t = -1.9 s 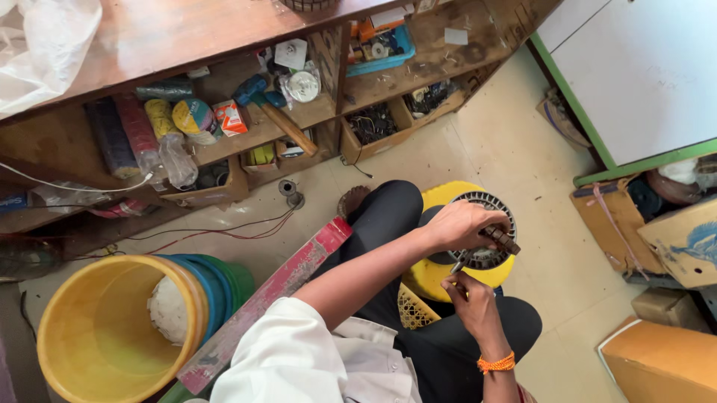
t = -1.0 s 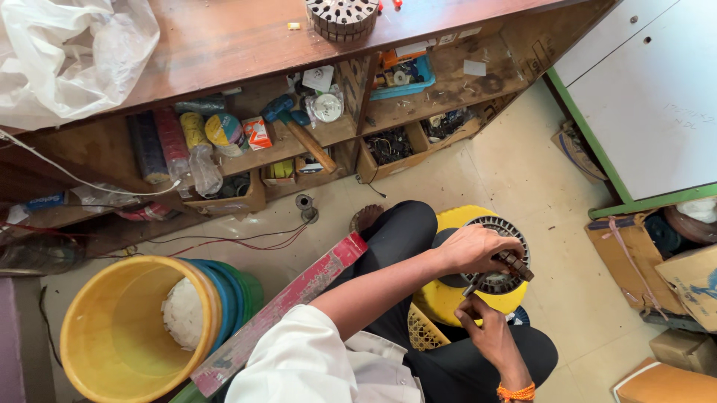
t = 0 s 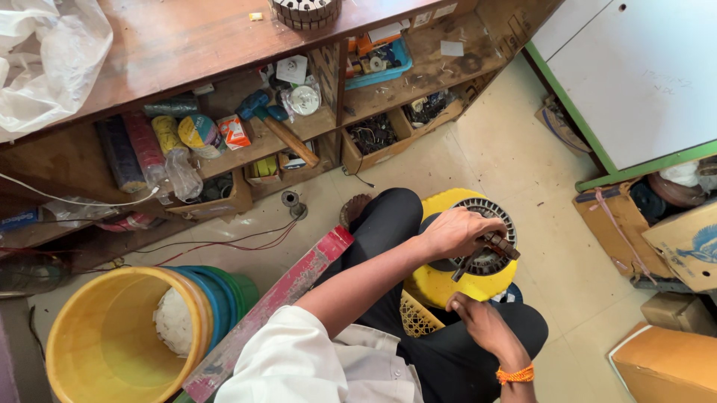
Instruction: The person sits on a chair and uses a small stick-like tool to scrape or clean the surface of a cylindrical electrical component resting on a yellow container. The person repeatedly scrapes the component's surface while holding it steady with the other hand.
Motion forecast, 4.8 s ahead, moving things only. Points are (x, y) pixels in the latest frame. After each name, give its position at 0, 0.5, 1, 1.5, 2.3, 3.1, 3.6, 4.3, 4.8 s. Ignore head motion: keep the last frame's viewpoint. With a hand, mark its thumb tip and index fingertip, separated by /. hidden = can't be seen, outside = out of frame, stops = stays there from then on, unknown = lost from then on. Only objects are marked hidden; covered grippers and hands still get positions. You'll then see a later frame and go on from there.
thin scraping stick: hidden hidden hidden hidden (492, 291) (467, 277) stops
right hand: (455, 302)/(455, 309) (454, 301)/(452, 305) (449, 300)/(448, 306) (440, 295)/(438, 301) (494, 292)/(492, 284) (484, 285)/(474, 278) (475, 278)/(468, 275) (480, 282)/(473, 279) (483, 283)/(477, 280)

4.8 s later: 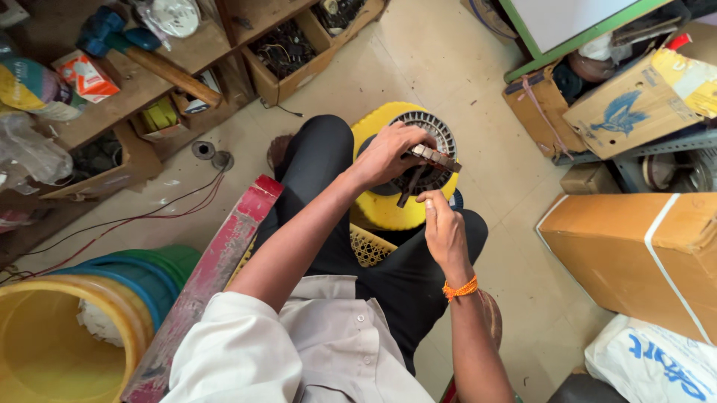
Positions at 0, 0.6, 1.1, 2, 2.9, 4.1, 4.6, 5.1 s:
thin scraping stick: (418, 198) (419, 205) (456, 172) (468, 146) (420, 195) (445, 155) (446, 147) (445, 140)
left hand: (426, 165)/(431, 147) (414, 197)/(432, 188) (432, 186)/(426, 183) (446, 176)/(460, 155) (430, 171)/(448, 155) (427, 175)/(427, 179) (428, 179)/(426, 178) (432, 175)/(425, 171)
right hand: (430, 200)/(424, 198) (424, 209)/(424, 204) (463, 172)/(466, 176) (471, 145)/(473, 149) (425, 194)/(426, 192) (450, 154)/(450, 154) (450, 147)/(449, 148) (448, 139)/(449, 139)

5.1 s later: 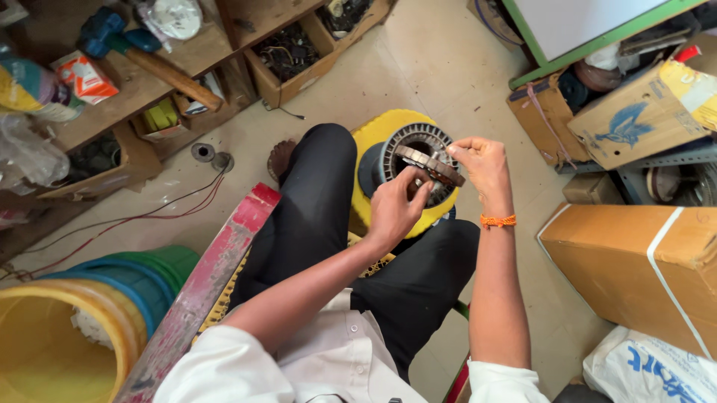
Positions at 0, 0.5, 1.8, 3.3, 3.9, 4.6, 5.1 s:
thin scraping stick: (447, 149) (467, 166) hidden hidden hidden (434, 221) (443, 158)
left hand: (433, 185)/(426, 180) (430, 180)/(447, 167) (432, 177)/(449, 161) (429, 188)/(441, 165) (439, 188)/(457, 168) (416, 213)/(424, 199) (422, 185)/(423, 185)
right hand: (450, 148)/(451, 148) (475, 169)/(472, 171) (427, 198)/(426, 194) (479, 150)/(478, 149) (464, 205)/(463, 205) (434, 223)/(438, 221) (448, 159)/(449, 158)

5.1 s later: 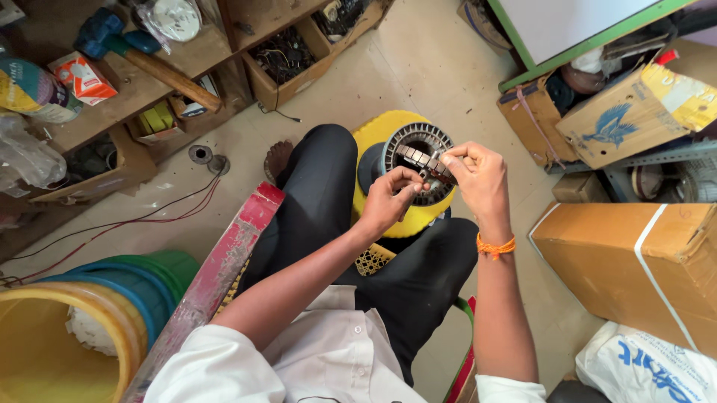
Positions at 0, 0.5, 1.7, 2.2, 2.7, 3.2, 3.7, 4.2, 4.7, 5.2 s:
thin scraping stick: (440, 157) (439, 152) (425, 202) (439, 226) (441, 155) (445, 154) (464, 163) (475, 177) (428, 203) (430, 225)
left hand: (420, 184)/(421, 184) (419, 180)/(407, 165) (436, 184)/(448, 169) (410, 206)/(424, 199) (420, 183)/(417, 181) (414, 186)/(413, 186) (427, 186)/(424, 180) (438, 189)/(448, 168) (439, 187)/(449, 166) (417, 223)/(419, 205)
right hand: (445, 158)/(446, 157) (446, 155)/(444, 155) (428, 205)/(429, 204) (444, 229)/(447, 225) (447, 156)/(449, 158) (450, 155)/(449, 157) (468, 163)/(468, 164) (483, 179)/(480, 180) (433, 207)/(436, 206) (438, 228)/(439, 228)

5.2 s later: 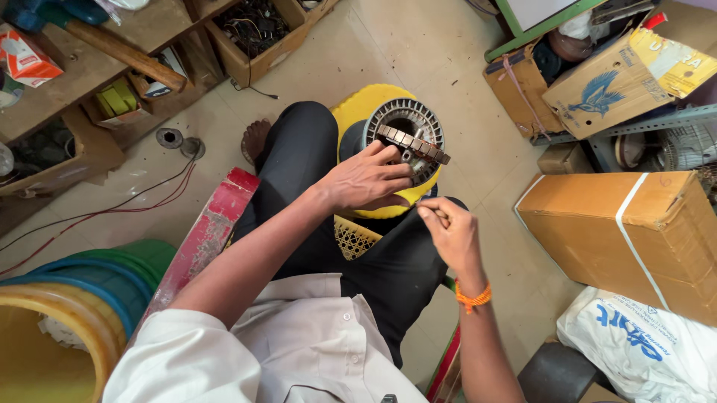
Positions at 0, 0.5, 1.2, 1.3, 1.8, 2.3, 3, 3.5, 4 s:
thin scraping stick: (416, 205) (429, 131) hidden hidden hidden hidden (428, 135) hidden hidden
left hand: (403, 204)/(404, 184) (409, 160)/(409, 162) (410, 162)/(408, 151) (421, 169)/(433, 145) (426, 167)/(439, 145) (407, 184)/(428, 173) (407, 168)/(402, 174) (412, 159)/(404, 157) (423, 164)/(441, 135)
right hand: (424, 208)/(425, 207) (438, 128)/(438, 129) (453, 128)/(456, 130) (462, 132)/(465, 133) (460, 166)/(459, 166) (410, 189)/(414, 186) (437, 135)/(439, 137) (460, 129)/(460, 130) (477, 163)/(477, 162)

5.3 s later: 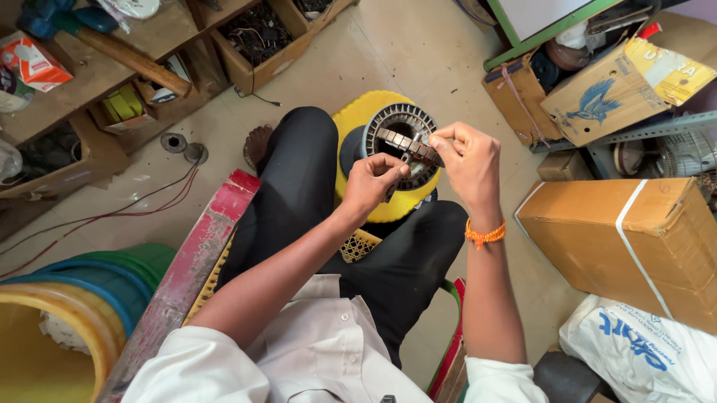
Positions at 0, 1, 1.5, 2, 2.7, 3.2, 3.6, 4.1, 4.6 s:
slotted metal fan stator with shaft: (409, 146) (420, 159) (418, 158) (418, 158) (417, 151) (417, 149) (411, 147) (407, 146) (413, 148)
thin scraping stick: (427, 137) (443, 166) (451, 181) (472, 162) (462, 181) (422, 202) (410, 201) (424, 136) (435, 125)
left hand: (406, 167)/(405, 172) (425, 166)/(449, 138) (418, 164)/(431, 148) (415, 168)/(435, 148) (413, 164)/(430, 145) (415, 161)/(429, 140) (384, 191)/(404, 184) (399, 167)/(401, 172) (407, 156)/(405, 158)
right hand: (435, 138)/(437, 138) (483, 149)/(482, 151) (466, 187)/(466, 187) (490, 168)/(486, 170) (457, 181)/(453, 181) (419, 202)/(421, 199) (409, 205)/(412, 202) (432, 139)/(433, 138) (441, 127)/(443, 127)

